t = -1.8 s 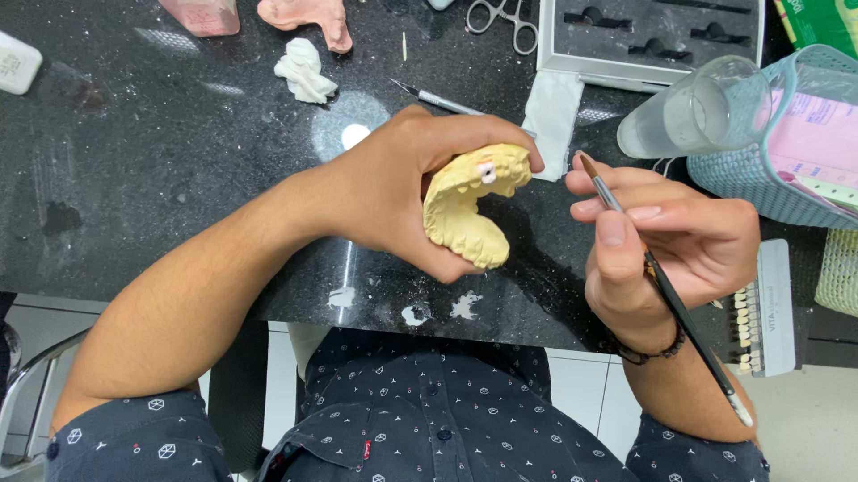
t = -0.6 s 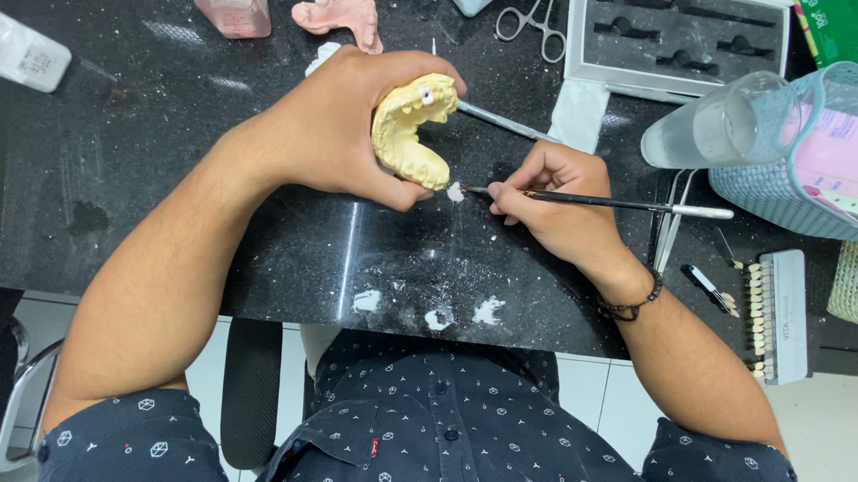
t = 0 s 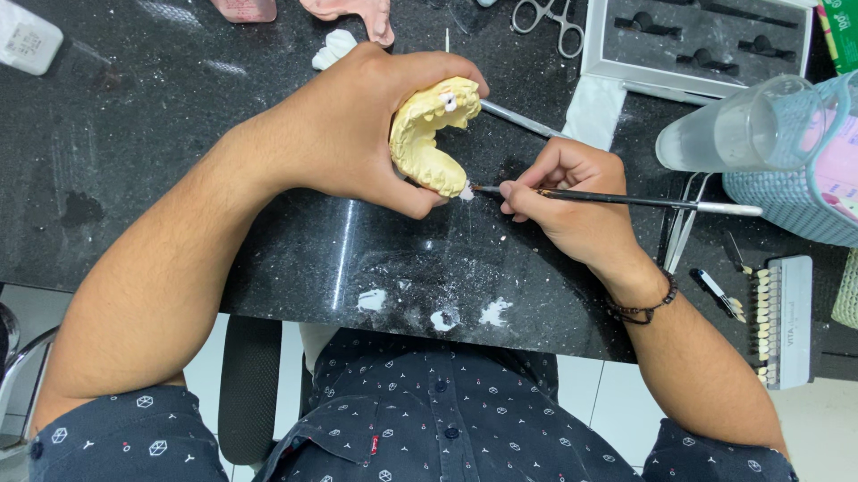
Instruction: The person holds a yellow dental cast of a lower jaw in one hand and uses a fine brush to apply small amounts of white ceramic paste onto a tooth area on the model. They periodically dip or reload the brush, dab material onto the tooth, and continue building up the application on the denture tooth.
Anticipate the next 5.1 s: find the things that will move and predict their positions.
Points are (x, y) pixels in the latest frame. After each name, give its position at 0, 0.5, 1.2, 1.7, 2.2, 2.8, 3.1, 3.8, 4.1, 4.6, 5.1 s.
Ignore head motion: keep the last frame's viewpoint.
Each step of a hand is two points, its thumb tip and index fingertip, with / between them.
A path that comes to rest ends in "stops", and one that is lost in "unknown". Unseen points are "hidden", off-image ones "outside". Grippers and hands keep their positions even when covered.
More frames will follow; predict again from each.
yellow dental cast: (421, 137) (421, 139) (436, 197) (449, 257) (446, 264) stops
fine black-handled brush: (614, 199) (617, 198) (675, 280) (641, 301) (646, 290) (645, 290) (644, 293) (637, 307) stops
left hand: (433, 197)/(479, 95) (433, 198)/(478, 96) (446, 263)/(494, 176) (448, 320)/(490, 251) (440, 322)/(478, 263) stops
right hand: (507, 185)/(525, 188) (509, 184)/(524, 186) (594, 230)/(622, 222) (549, 255)/(572, 243) (547, 251)/(568, 244) (544, 251)/(561, 244) (546, 260)/(562, 248) (541, 268)/(559, 257) stops

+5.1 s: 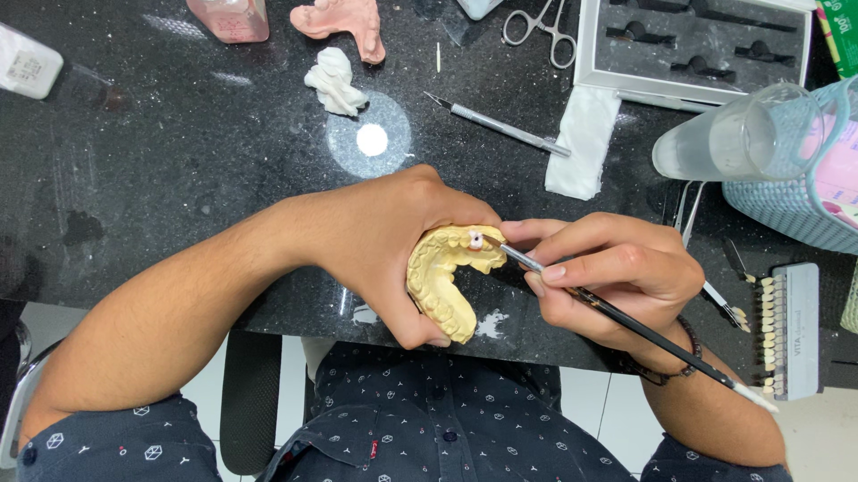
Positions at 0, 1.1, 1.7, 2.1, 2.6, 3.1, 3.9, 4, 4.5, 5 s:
yellow dental cast: (440, 277) (480, 230) (483, 244) stops
fine black-handled brush: (630, 324) (634, 323) (611, 344) (610, 343) (613, 343) (611, 341) stops
left hand: (434, 336)/(476, 273) (507, 271)/(505, 174) (518, 273)/(490, 192) (518, 274)/(493, 190) (518, 274)/(494, 190) (519, 271)/(495, 190) (519, 270)/(498, 183) (518, 271)/(498, 185) stops
right hand: (534, 279)/(551, 268) (556, 269)/(577, 255) (525, 269)/(562, 261) (520, 264)/(555, 260) stops

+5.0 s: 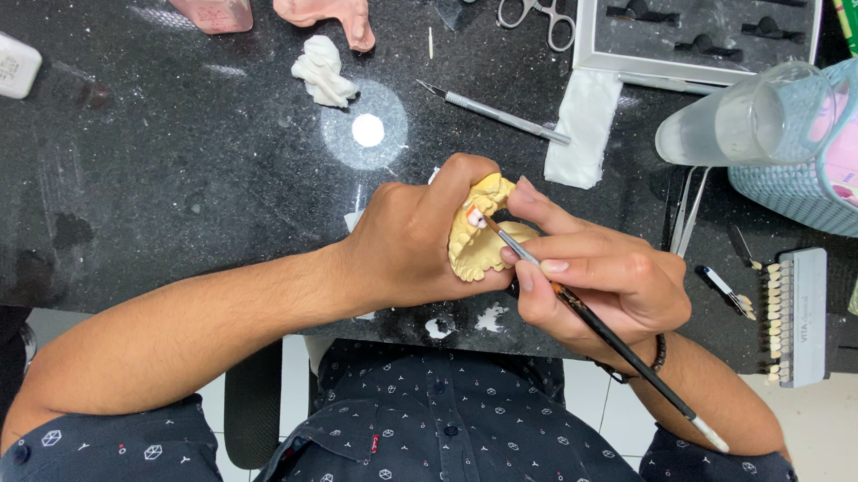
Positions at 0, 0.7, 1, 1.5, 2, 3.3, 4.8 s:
yellow dental cast: (480, 233) (479, 233) (479, 233) (479, 232) (479, 233) (180, 222) (538, 275)
fine black-handled brush: (606, 335) (604, 334) (600, 336) (599, 336) (598, 337) outside (771, 371)
left hand: (513, 267)/(493, 175) (515, 266)/(494, 173) (518, 267)/(492, 177) (517, 268)/(493, 177) (520, 272)/(494, 177) (279, 234)/(174, 120) (583, 349)/(580, 201)
right hand: (519, 257)/(556, 248) (519, 253)/(559, 247) (515, 260)/(552, 252) (511, 253)/(551, 244) (517, 258)/(554, 249) (798, 194)/(807, 191) (630, 276)/(691, 262)

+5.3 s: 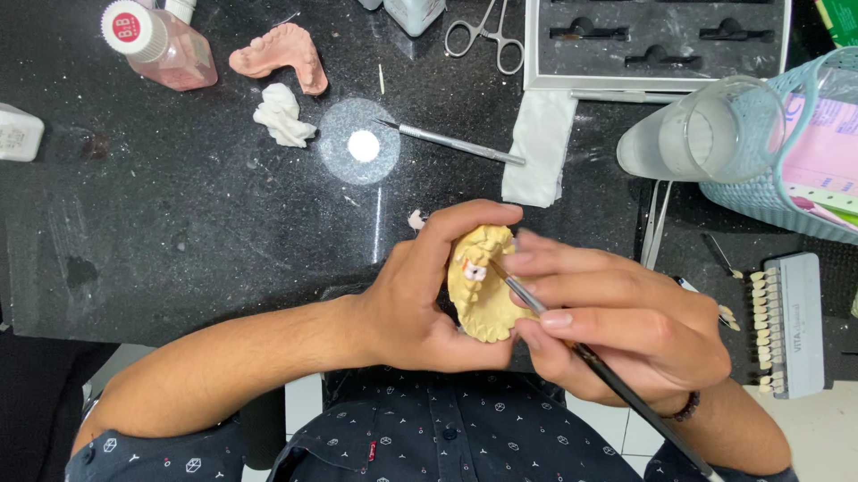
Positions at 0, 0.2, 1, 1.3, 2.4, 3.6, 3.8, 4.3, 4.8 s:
yellow dental cast: (483, 284) (488, 293) (482, 286) (483, 287) (482, 289) (495, 271) (484, 258) (466, 250) (467, 251)
fine black-handled brush: (610, 379) (622, 398) (583, 403) (583, 404) (584, 403) (624, 374) (615, 390) (587, 391) (588, 391)
large crumpled white tissue: hidden (464, 228) (465, 224) (465, 225) (465, 226) (473, 225) (449, 210) (446, 182) (446, 183)
left hand: (506, 336)/(487, 225) (520, 326)/(475, 236) (508, 326)/(461, 257) (509, 323)/(459, 255) (510, 328)/(459, 256) (504, 314)/(484, 184) (508, 293)/(473, 186) (498, 276)/(439, 185) (501, 274)/(439, 185)
right hand: (526, 320)/(562, 301) (525, 334)/(566, 321) (491, 356)/(525, 340) (487, 359)/(520, 342) (489, 354)/(522, 340) (551, 297)/(586, 285) (532, 322)/(567, 306) (493, 328)/(524, 314) (493, 330)/(524, 316)

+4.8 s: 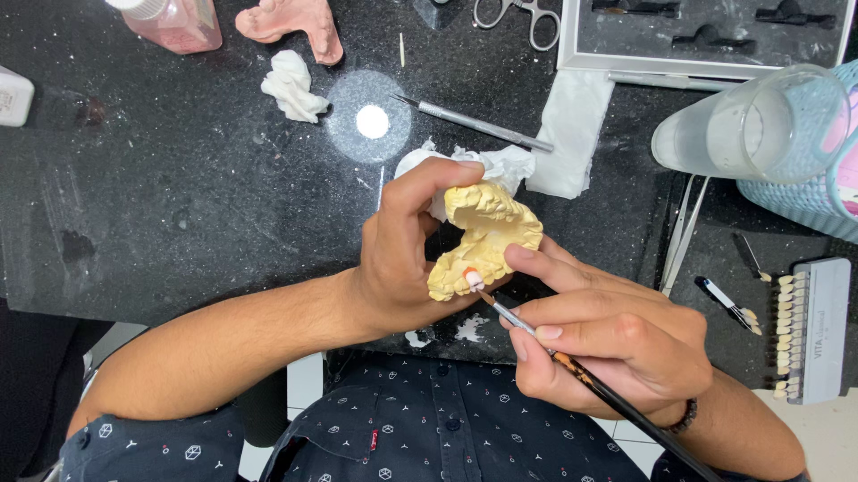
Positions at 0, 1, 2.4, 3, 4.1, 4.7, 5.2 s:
yellow dental cast: (485, 242) (483, 243) (487, 238) (487, 238) (489, 234) (488, 213) (495, 214)
fine black-handled brush: (610, 398) (605, 398) (606, 396) (609, 399) (609, 398) (612, 386) (659, 370)
large crumpled white tissue: (466, 169) (465, 166) (469, 167) (467, 169) (465, 174) (452, 178) (454, 182)
left hand: (518, 267)/(460, 171) (517, 270)/(458, 171) (522, 266)/(462, 164) (524, 266)/(462, 163) (521, 264)/(465, 154) (511, 248)/(472, 146) (515, 256)/(483, 139)
right hand: (510, 327)/(545, 315) (508, 328)/(543, 316) (510, 332)/(547, 317) (511, 332)/(547, 319) (513, 323)/(551, 308) (511, 300)/(542, 293) (567, 280)/(611, 266)

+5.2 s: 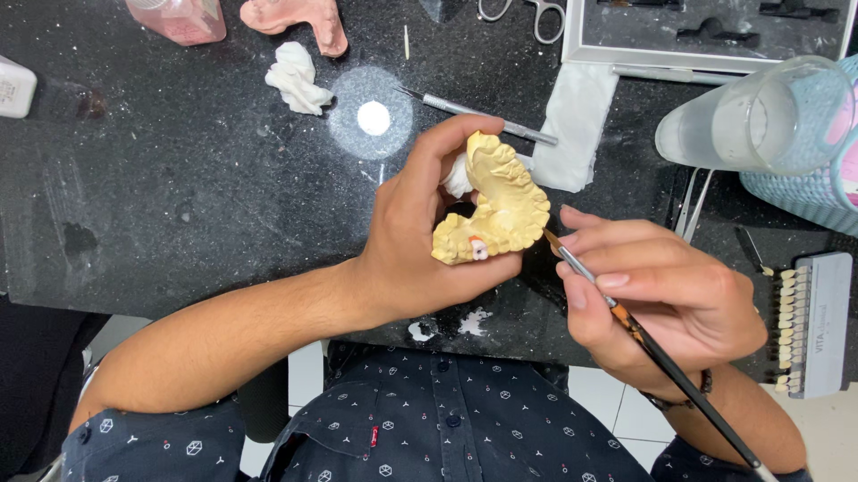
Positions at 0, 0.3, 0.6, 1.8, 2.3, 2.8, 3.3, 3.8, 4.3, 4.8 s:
yellow dental cast: (499, 208) (502, 198) (504, 194) (510, 222) (510, 274) (501, 211) (516, 220) (520, 224) (524, 230) (515, 226)
fine black-handled brush: (664, 361) (648, 349) (634, 357) (660, 337) (669, 363) (643, 298) (657, 266) (652, 253) (654, 258) (725, 279)
large crumpled white tissue: (459, 175) (484, 172) (491, 163) (529, 200) (535, 264) (490, 179) (459, 220) (466, 220) stops
left hand: (519, 250)/(488, 131) (507, 250)/(518, 121) (522, 260)/(524, 140) (498, 287)/(521, 162) (497, 331)/(541, 217) (539, 263)/(490, 144) (537, 287)/(472, 184) (540, 282)/(469, 196) (546, 279)/(480, 213) (543, 270)/(473, 205)
right hand: (571, 272)/(616, 258) (557, 249)/(588, 242) (543, 261)/(570, 252) (592, 234)/(629, 229) (572, 279)/(619, 267) (548, 239)/(568, 168) (590, 201)/(541, 168) (591, 187)/(536, 168) (585, 191)/(536, 166) (659, 222)/(636, 213)

